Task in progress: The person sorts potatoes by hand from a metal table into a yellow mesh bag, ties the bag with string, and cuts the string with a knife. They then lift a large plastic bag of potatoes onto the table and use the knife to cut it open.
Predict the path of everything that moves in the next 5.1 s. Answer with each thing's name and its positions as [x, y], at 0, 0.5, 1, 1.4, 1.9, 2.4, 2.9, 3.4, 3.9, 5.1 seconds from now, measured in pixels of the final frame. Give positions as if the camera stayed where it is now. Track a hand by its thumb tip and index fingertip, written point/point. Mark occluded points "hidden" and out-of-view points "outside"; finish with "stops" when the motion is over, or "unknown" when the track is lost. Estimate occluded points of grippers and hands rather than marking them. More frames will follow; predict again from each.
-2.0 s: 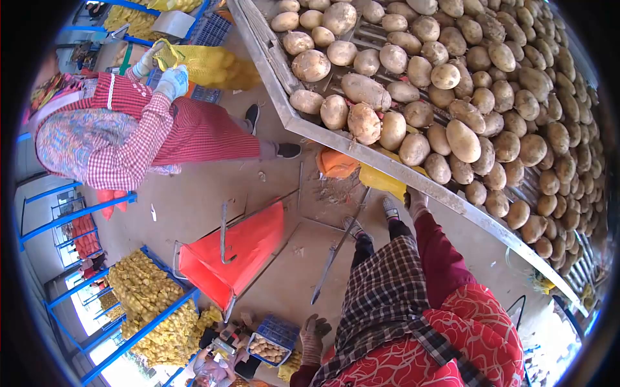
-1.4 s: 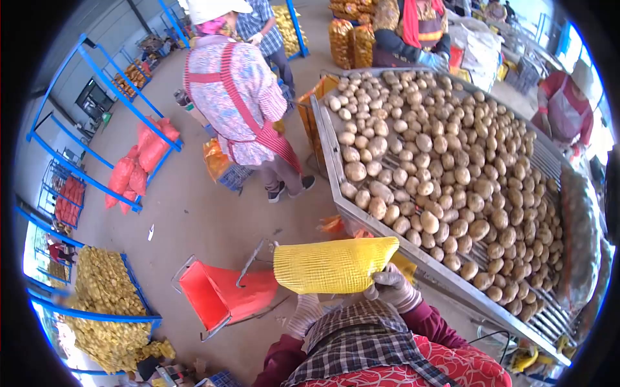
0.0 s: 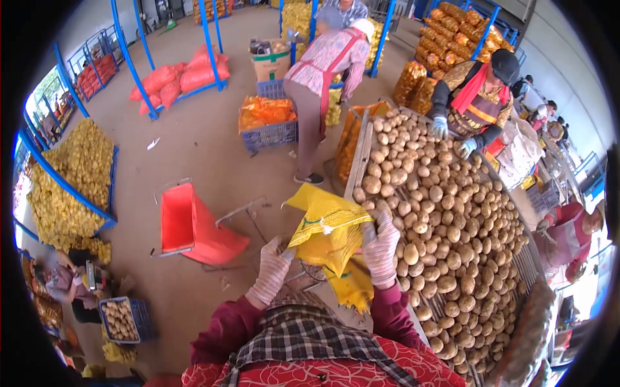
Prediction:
yellow mesh bag: [327, 227] [293, 246] [269, 236] [264, 237] [260, 226] [263, 238] [265, 242] [265, 241] [278, 243] [278, 243]
left hand: [300, 249]/[300, 242] [278, 237]/[274, 232] [237, 253]/[241, 249] [232, 238]/[224, 224] [225, 225]/[219, 225] [242, 248]/[235, 248] [245, 256]/[233, 258] [250, 247]/[238, 248] [244, 273]/[243, 276] [423, 333]/[418, 330]
right hand: [360, 221]/[363, 217] [297, 231]/[295, 219] [293, 240]/[287, 232] [285, 214]/[283, 214] [276, 203]/[276, 202] [285, 232]/[289, 229] [283, 226]/[286, 218] [279, 233]/[281, 228] [316, 271]/[319, 269] [533, 378]/[535, 378]

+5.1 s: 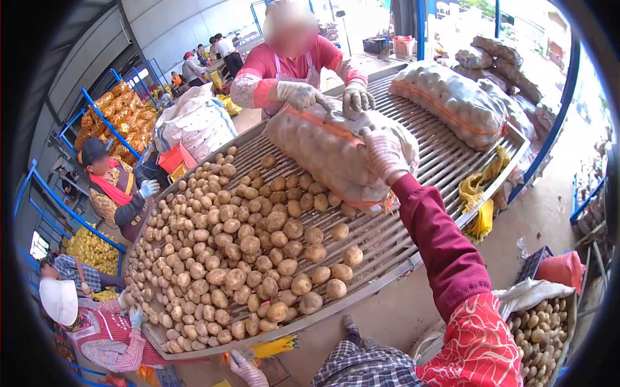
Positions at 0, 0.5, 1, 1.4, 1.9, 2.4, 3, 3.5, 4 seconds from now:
small knife: hidden [376, 123] [394, 109] [376, 120] [390, 129] [385, 137] [390, 164] [433, 173] [470, 182]
white potato sack with orange stripe: [339, 155] [339, 155] [353, 152] [354, 145] [357, 135] [364, 128] [372, 115] [375, 121] [375, 130]
left hand: [234, 351]/[240, 347] [280, 247]/[286, 245] [359, 122]/[353, 121] [355, 124]/[352, 124] [365, 132]/[361, 136] [371, 133]/[365, 139] [367, 148]/[360, 160] [377, 161]/[374, 154] [409, 138]/[393, 124]
right hand: [360, 142]/[364, 135] [389, 128]/[386, 128] [401, 109]/[396, 109] [377, 117]/[372, 119] [393, 126]/[388, 129] [386, 137]/[380, 139] [396, 163]/[388, 161] [444, 176]/[434, 173] [478, 186]/[471, 182]

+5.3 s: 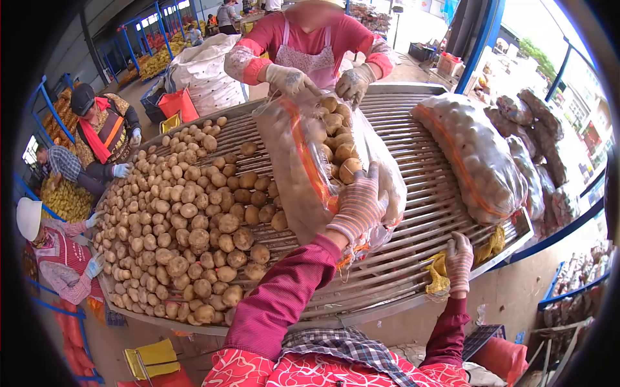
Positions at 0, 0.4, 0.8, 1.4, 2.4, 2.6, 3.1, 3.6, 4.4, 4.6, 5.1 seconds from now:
white potato sack with orange stripe: [327, 169] [321, 165] [316, 164] [322, 167] [321, 162] [320, 157] [325, 156] [325, 159] [320, 170] [303, 177] [239, 197]
left hand: [384, 196]/[371, 163] [381, 197]/[373, 190] [385, 211]/[384, 184] [386, 217]/[389, 197] [388, 216]/[384, 204] [385, 214]/[383, 203] [386, 209]/[393, 197] [383, 212]/[386, 196] [343, 216]/[347, 213] [304, 239]/[307, 237] [210, 266]/[219, 259]
right hand: [451, 242]/[453, 234] [405, 205]/[397, 197] [410, 210]/[395, 203] [371, 246]/[381, 228] [392, 225]/[389, 220] [400, 223]/[396, 222] [399, 226]/[394, 223] [399, 226]/[394, 220] [379, 234]/[373, 231] [355, 249]/[350, 245] [285, 276]/[284, 271]

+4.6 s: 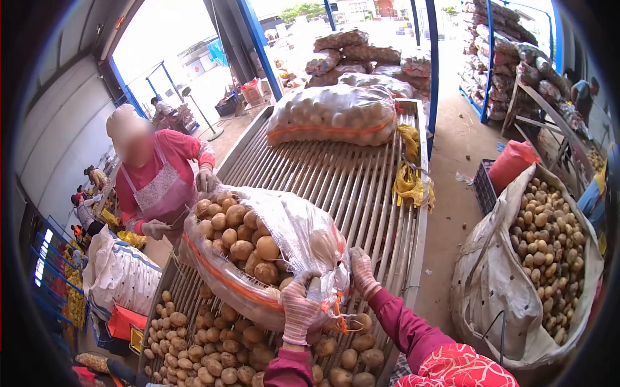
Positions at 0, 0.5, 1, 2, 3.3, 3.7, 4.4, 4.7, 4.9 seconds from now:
white potato sack with orange stripe: [264, 252] [250, 308] [257, 287] [220, 344] [211, 375] [219, 383] outside outside outside
left hand: [318, 280]/[318, 277] [297, 377]/[295, 366] [319, 357]/[302, 348] outside outside outside outside outside outside
right hand: [350, 250]/[344, 253] [342, 320]/[336, 320] [357, 297]/[345, 298] [318, 350]/[312, 343] outside/[302, 386] outside outside outside outside

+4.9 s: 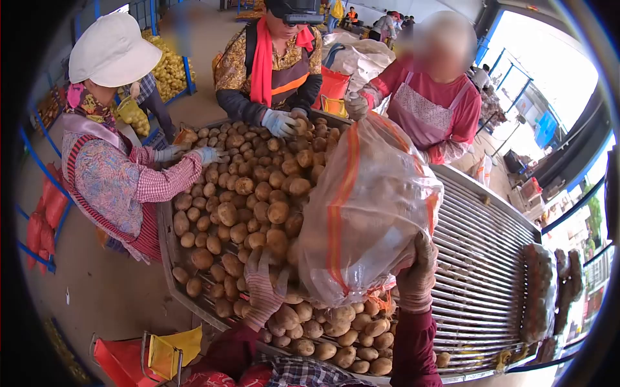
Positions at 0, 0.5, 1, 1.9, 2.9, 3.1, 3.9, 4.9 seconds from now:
white potato sack with orange stripe: [368, 208] [407, 211] [437, 200] [488, 223] [470, 196] stops
crumpled yellow mesh rag: [505, 359] [505, 359] [505, 359] [505, 359] [505, 359] [505, 359] [505, 359] [452, 346]
left hand: [285, 271]/[268, 248] [262, 265]/[251, 248] [259, 260]/[249, 247] [257, 299]/[240, 280] [372, 380]/[376, 365] outside/[415, 383] [507, 350]/[510, 348] [471, 354]/[471, 347]
right hand: [405, 254]/[421, 238] [505, 239]/[492, 215] [484, 205]/[536, 193] [563, 216]/[553, 196] outside/[443, 384] [462, 386]/[460, 383] [512, 359]/[514, 359] [533, 368]/[532, 366]

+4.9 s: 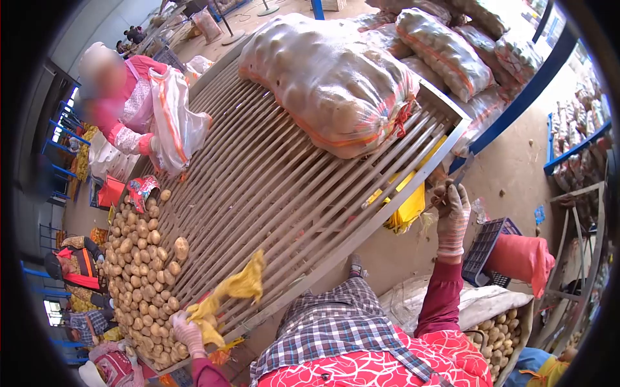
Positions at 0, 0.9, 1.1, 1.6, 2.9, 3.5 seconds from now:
small knife: [463, 170] [431, 124] [425, 95] [424, 97] [218, 353] [235, 288]
white potato sack with orange stripe: [329, 84] [329, 81] [327, 81] [329, 78] [210, 243] [203, 243]
crumpled yellow mesh rag: [226, 295] [164, 292] stops
left hand: [189, 323]/[188, 314] [395, 141]/[403, 120] [404, 140]/[406, 117] [394, 133]/[405, 116] [220, 353]/[217, 348] [238, 356]/[231, 345]
right hand: [453, 187]/[448, 181] [427, 134]/[425, 130] [420, 109]/[417, 106] [418, 108]/[411, 108] [218, 364]/[214, 360] [233, 293]/[232, 281]

